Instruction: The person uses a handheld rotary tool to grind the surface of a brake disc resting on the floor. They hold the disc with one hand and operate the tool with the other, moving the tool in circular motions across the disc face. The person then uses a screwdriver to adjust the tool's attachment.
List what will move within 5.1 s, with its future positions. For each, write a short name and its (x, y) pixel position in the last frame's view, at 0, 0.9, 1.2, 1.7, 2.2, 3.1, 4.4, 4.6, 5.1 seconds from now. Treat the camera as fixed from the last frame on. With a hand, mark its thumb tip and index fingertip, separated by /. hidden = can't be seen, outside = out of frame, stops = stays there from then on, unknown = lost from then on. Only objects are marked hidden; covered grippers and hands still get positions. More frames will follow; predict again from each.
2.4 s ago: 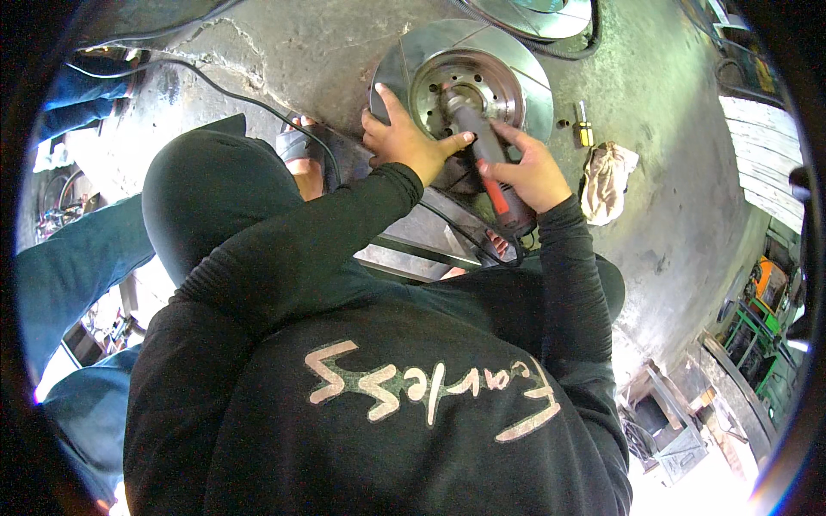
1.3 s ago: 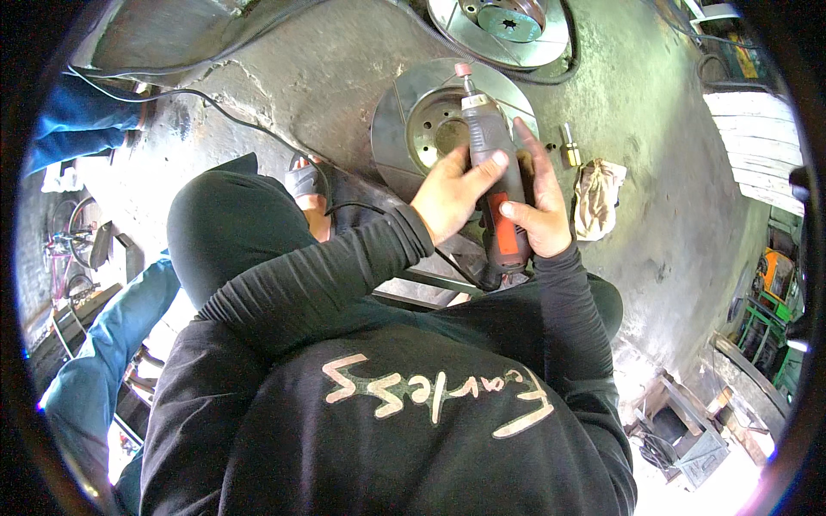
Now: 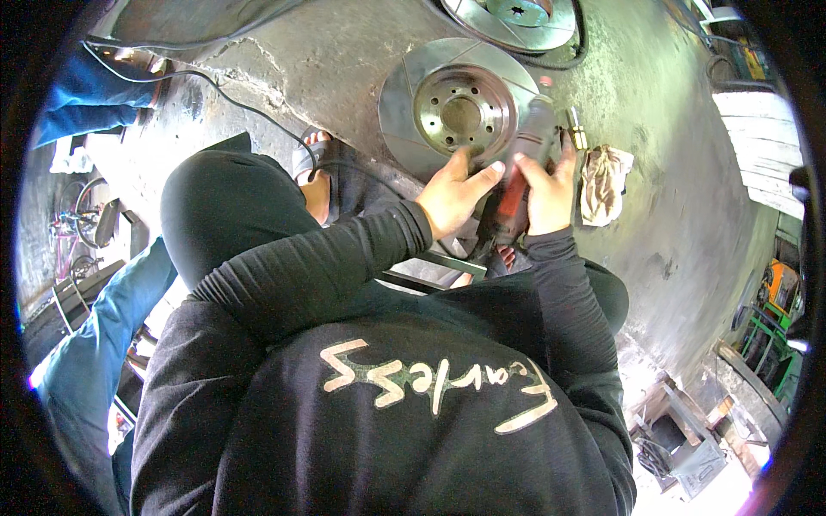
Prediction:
grey and red corded rotary tool: (521, 174) (485, 162) (495, 172) (522, 220) (506, 198) (515, 216) (497, 210) stops
crumpled white rag: (604, 184) (593, 191) (601, 182) (469, 106) (453, 124) (464, 130) (604, 159) (617, 153) (617, 153)
left hand: (501, 169)/(483, 147) (468, 220)/(450, 147) (469, 234)/(455, 158) (470, 285)/(477, 197) (463, 271)/(459, 185) (461, 278)/(470, 196) (450, 253)/(464, 190) (454, 255)/(470, 189) (455, 253)/(474, 188)
right hand: (516, 158)/(554, 132) (601, 158)/(622, 147) (604, 170)/(619, 163) (474, 106)/(483, 90) (471, 145)/(454, 138) (462, 150)/(452, 136) (613, 126)/(620, 118) (597, 126)/(602, 112) (590, 122)/(594, 110)

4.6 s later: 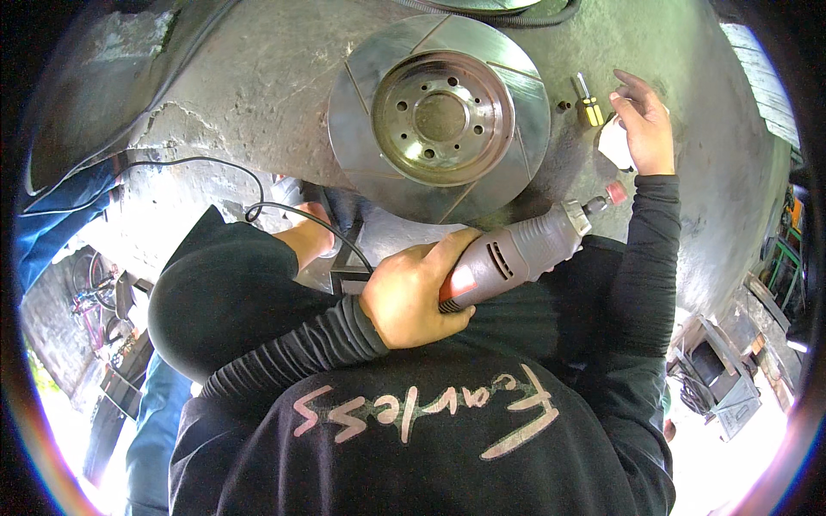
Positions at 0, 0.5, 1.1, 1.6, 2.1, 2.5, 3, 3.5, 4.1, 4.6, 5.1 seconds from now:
grey and red corded rotary tool: (514, 253) (512, 251) (506, 249) (506, 239) (507, 234) (508, 235) (449, 153) (409, 143) (396, 154) (389, 157) (388, 160)
left hand: (464, 308)/(470, 228) (466, 306)/(474, 228) (465, 307)/(466, 227) (465, 302)/(463, 223) (468, 299)/(462, 219) (468, 301)/(465, 219) (417, 225)/(396, 151) (376, 193)/(370, 127) (378, 196)/(370, 133) (373, 199)/(365, 136) (373, 202)/(362, 138)
right hand: (612, 95)/(615, 72) (604, 93)/(606, 72) (557, 86)/(558, 63) (485, 125)/(485, 86) (488, 132)/(493, 95) (486, 132)/(490, 95) (567, 81)/(555, 59) (442, 169)/(418, 129) (412, 153)/(380, 127) (413, 151)/(371, 129) (424, 150)/(378, 125)

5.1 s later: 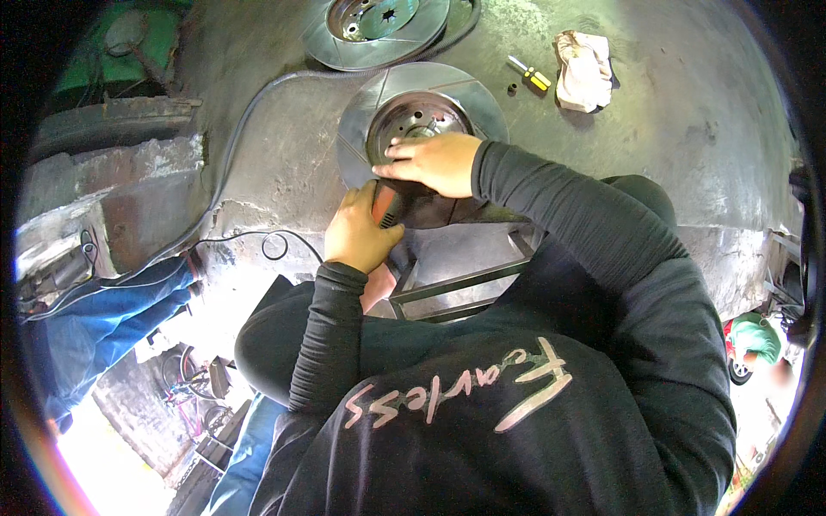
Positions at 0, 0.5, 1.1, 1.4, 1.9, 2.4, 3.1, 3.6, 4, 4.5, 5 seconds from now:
grey and red corded rotary tool: (395, 191) (384, 173) (398, 195) (398, 193) (394, 172) (408, 163) stops
left hand: (397, 227)/(372, 183) (392, 223)/(363, 183) (393, 242)/(371, 193) (390, 242)/(370, 191) (395, 224)/(365, 180) (399, 220)/(376, 172) (405, 214)/(379, 172) (404, 207)/(382, 171) stops
right hand: (417, 174)/(376, 168) (422, 144)/(403, 112) (414, 179)/(398, 170) (423, 177)/(384, 171) (396, 193)/(413, 181) (397, 179)/(401, 174) (395, 176)/(398, 179) (404, 175)/(395, 173) stops

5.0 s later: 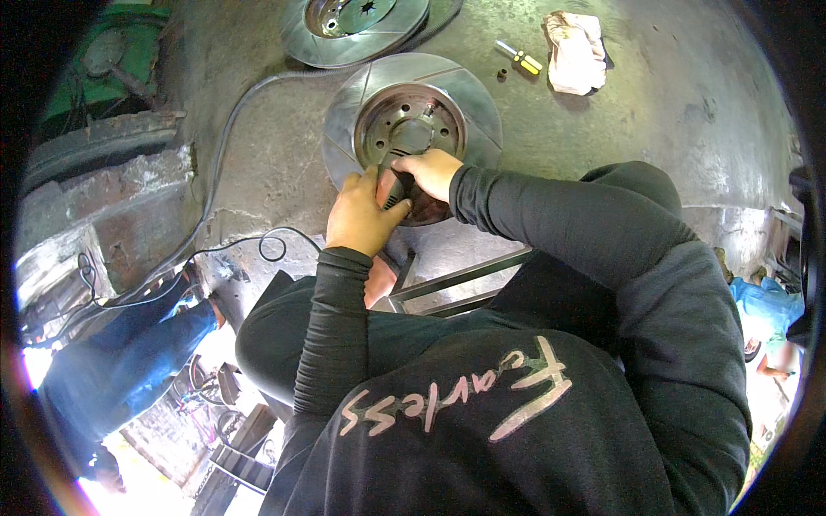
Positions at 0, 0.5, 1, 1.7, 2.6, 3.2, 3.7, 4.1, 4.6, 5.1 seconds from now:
left hand: (403, 204)/(374, 166) (401, 202)/(370, 167) (403, 201)/(368, 169) (410, 201)/(380, 176) (420, 207)/(387, 172) (407, 197)/(377, 170) (408, 198)/(376, 168) (408, 201)/(376, 167) (403, 202)/(373, 164) (405, 195)/(373, 169)
right hand: (398, 168)/(388, 170) (391, 170)/(387, 168) (395, 166)/(384, 165) (407, 166)/(393, 166) (413, 171)/(402, 176) (392, 171)/(404, 173) (396, 168)/(401, 174) (399, 171)/(397, 180) (399, 173)/(397, 184) (395, 169)/(400, 164)

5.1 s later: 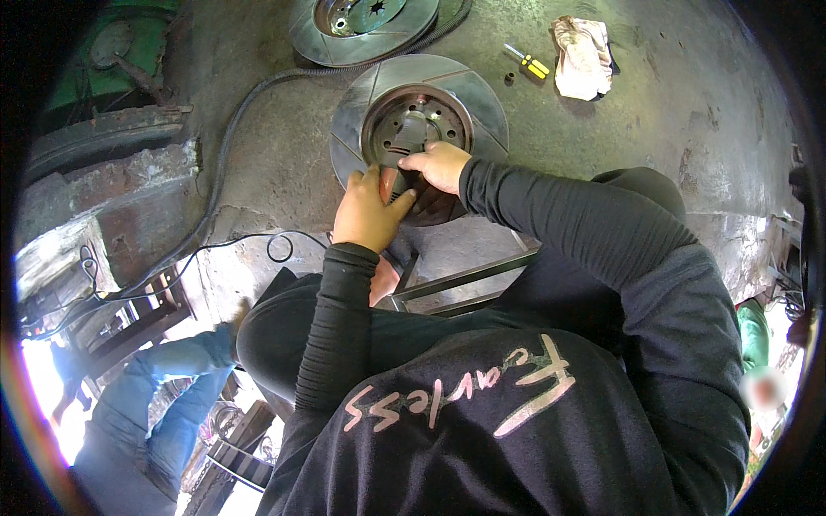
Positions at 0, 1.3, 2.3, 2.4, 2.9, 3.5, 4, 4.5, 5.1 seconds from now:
grey and red corded rotary tool: (405, 154) (416, 167) (532, 142) (533, 143) (481, 155) (478, 157) (477, 159) (490, 152) (486, 154)
left hand: (411, 195)/(379, 168) (407, 218)/(386, 170) (526, 301)/(518, 253) (526, 304)/(519, 258) (522, 295)/(515, 253) (520, 289)/(513, 250) stops
right hand: (401, 169)/(406, 164) (407, 186)/(405, 196) (547, 181)/(522, 103) (551, 183)/(522, 106) (517, 175)/(475, 129) (514, 173)/(469, 132) (514, 174)/(469, 135) (525, 170)/(481, 127) (524, 170)/(477, 131)

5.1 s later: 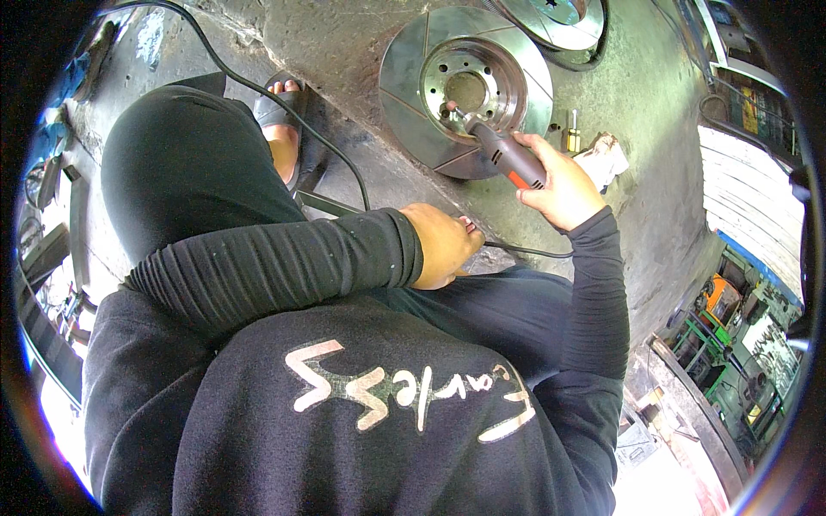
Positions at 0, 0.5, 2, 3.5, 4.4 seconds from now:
grey and red corded rotary tool: (507, 155) (512, 147) (507, 148) (512, 142) (504, 177)
left hand: (448, 269)/(464, 237) (472, 270)/(468, 236) (464, 268)/(464, 235) (533, 160)/(510, 135) (501, 234)/(497, 153)
right hand: (522, 191)/(519, 137) (527, 184)/(525, 129) (522, 184)/(520, 129) (496, 193)/(541, 111) (551, 147)/(576, 143)

